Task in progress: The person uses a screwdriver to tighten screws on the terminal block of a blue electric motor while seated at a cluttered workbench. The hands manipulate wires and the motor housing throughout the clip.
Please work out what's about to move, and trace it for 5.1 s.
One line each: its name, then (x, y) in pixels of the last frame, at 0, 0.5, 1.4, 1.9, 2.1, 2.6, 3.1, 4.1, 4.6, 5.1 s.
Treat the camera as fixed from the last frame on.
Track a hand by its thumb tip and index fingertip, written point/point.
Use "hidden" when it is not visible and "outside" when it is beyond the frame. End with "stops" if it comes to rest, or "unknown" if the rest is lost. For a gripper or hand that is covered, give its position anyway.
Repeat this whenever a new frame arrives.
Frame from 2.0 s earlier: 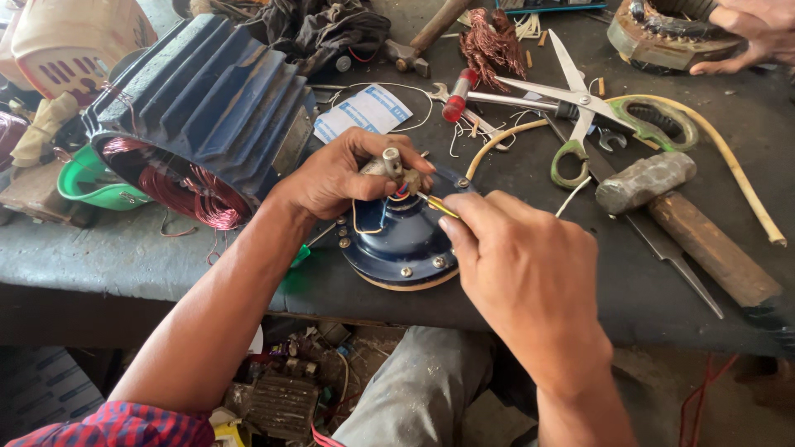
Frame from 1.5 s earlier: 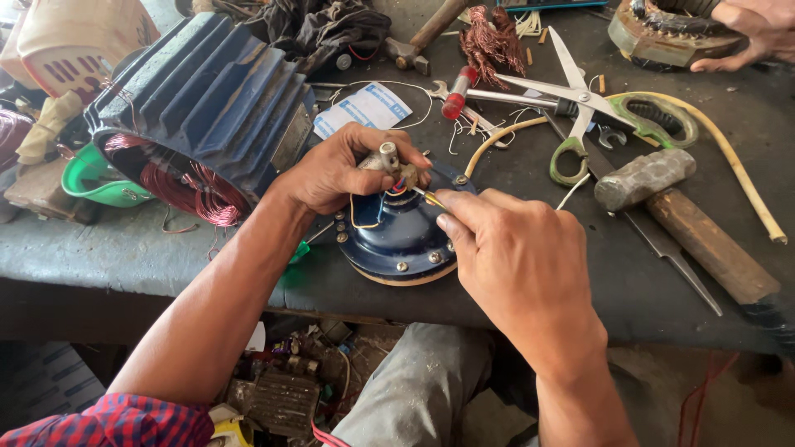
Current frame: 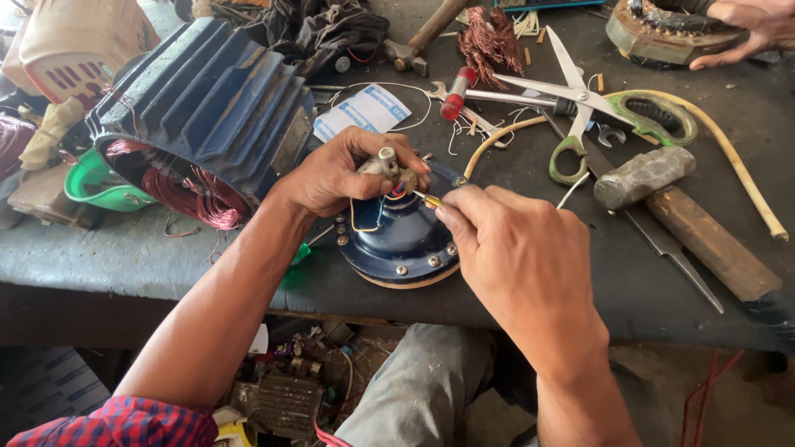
yellow-handled screwdriver: (435, 202) (456, 217) (500, 209) (486, 222) (477, 222) (466, 219) (439, 199) (425, 197) (419, 193) (427, 198)
right hand: (442, 212)/(454, 212) (440, 224)/(446, 198) (495, 218)/(489, 193) (478, 231)/(471, 203) (470, 232)/(460, 203) (463, 232)/(454, 202) (451, 226)/(445, 202) (445, 219)/(434, 196) (435, 216)/(427, 191) (438, 215)/(435, 195)

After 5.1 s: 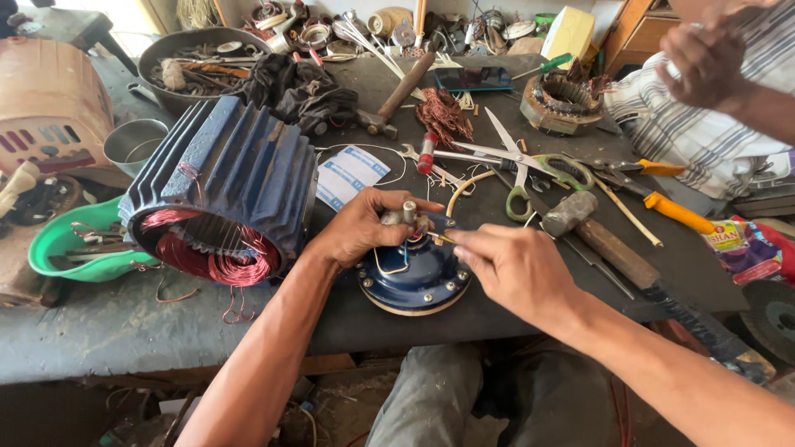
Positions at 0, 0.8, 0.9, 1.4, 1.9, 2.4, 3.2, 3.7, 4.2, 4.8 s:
yellow-handled screwdriver: (447, 241) (463, 246) (462, 244) (467, 247) (474, 248) (483, 264) (455, 234) (446, 228) (444, 219) (457, 219)
left hand: (412, 238)/(426, 226) (420, 239)/(433, 225) (420, 237)/(438, 215) (420, 239)/(434, 226) (423, 240)/(442, 214) (426, 244)/(449, 226) (429, 215)/(445, 216) (429, 213)/(444, 210) (432, 213)/(435, 229) (433, 211)/(446, 212)
right hand: (459, 253)/(453, 238) (469, 239)/(455, 245) (469, 239)/(452, 242) (465, 253)/(457, 239) (464, 254)/(459, 239) (472, 275)/(465, 265) (436, 250)/(441, 242) (433, 250)/(439, 242) (436, 247)/(444, 240) (438, 249)/(445, 232)

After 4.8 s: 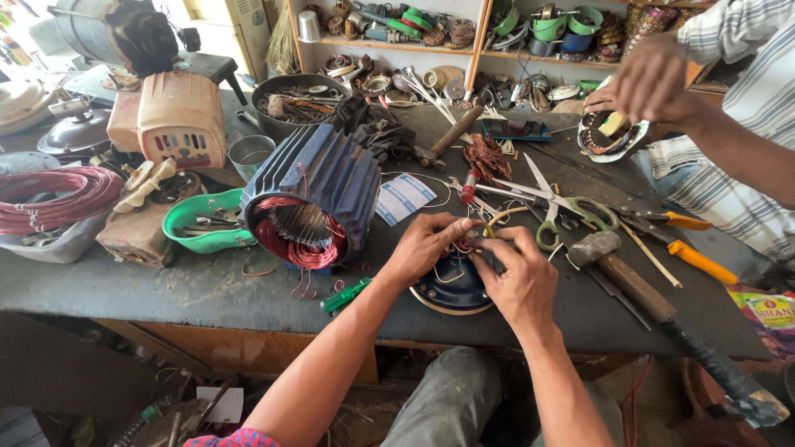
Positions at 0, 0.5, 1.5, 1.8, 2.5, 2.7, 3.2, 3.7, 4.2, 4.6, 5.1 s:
yellow-handled screwdriver: (489, 232) (521, 251) (510, 269) (507, 268) (503, 257) (506, 259) (495, 251) (504, 257) (493, 255) (505, 257) (515, 262)
left hand: (470, 223)/(480, 228) (460, 251)/(472, 228) (445, 246)/(464, 216) (443, 248)/(460, 217) (452, 254)/(467, 220) (452, 256)/(468, 220) stops
right hand: (472, 255)/(479, 241) (513, 252)/(511, 229) (493, 278)/(500, 264) (490, 279)/(497, 262) (486, 270)/(491, 256) (486, 269)/(489, 255) (485, 270)/(482, 254) (485, 270)/(489, 256) (485, 266)/(489, 257) (491, 263)/(499, 243) (489, 272)/(500, 243)

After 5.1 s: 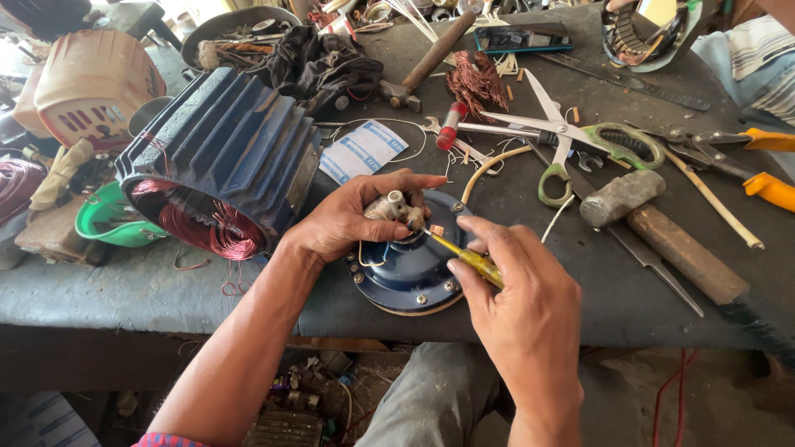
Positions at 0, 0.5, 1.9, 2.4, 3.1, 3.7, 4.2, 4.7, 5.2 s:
yellow-handled screwdriver: (470, 260) (467, 259) (493, 242) (472, 302) stops
round dark blue motor with metal shaft: (412, 260) (412, 260) (413, 260) (397, 277) (382, 288) (409, 278) (424, 269) (409, 274) (424, 267)
left hand: (409, 244)/(440, 181) (410, 243)/(441, 182) (407, 245)/(438, 181) (399, 255)/(439, 195) (397, 263)/(439, 201) (408, 247)/(393, 170) (411, 237)/(370, 161) stops
right hand: (454, 262)/(467, 219) (451, 259)/(465, 232) (495, 252)/(510, 219) (422, 270)/(426, 237) (406, 258)/(389, 244) (428, 242)/(443, 232) (450, 227)/(469, 213) (421, 240)/(416, 229) (441, 221)/(435, 232)

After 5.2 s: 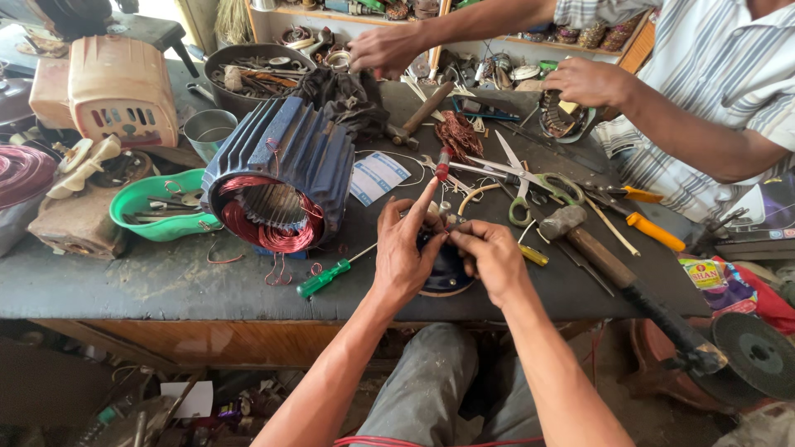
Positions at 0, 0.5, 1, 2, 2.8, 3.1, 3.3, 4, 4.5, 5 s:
left hand: (440, 237)/(432, 179) (442, 242)/(434, 182) (441, 243)/(429, 175) (440, 245)/(453, 175) (437, 249)/(444, 172) (436, 245)/(443, 170) (436, 244)/(442, 170) (437, 245)/(440, 174) (435, 243)/(436, 172) (437, 241)/(433, 171)
right hand: (454, 231)/(447, 239) (455, 239)/(457, 224) (450, 243)/(457, 238) (461, 246)/(464, 231) (441, 272)/(453, 240) (440, 271)/(451, 240) (444, 269)/(452, 236) (447, 277)/(449, 240) (444, 275)/(449, 238) (441, 273)/(449, 236)

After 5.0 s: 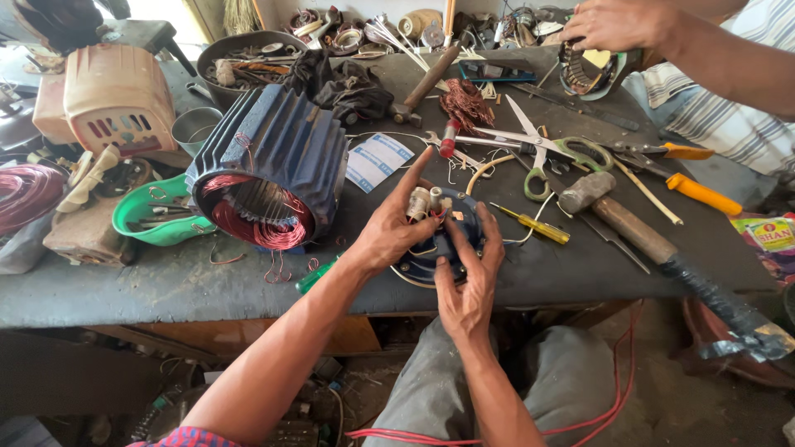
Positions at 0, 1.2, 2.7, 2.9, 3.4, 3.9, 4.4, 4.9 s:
left hand: (436, 226)/(428, 149) (439, 217)/(436, 140) (434, 217)/(431, 140) (433, 218)/(432, 142) (428, 218)/(428, 145) (429, 220)/(430, 145) (430, 212)/(446, 140) (437, 211)/(440, 127)

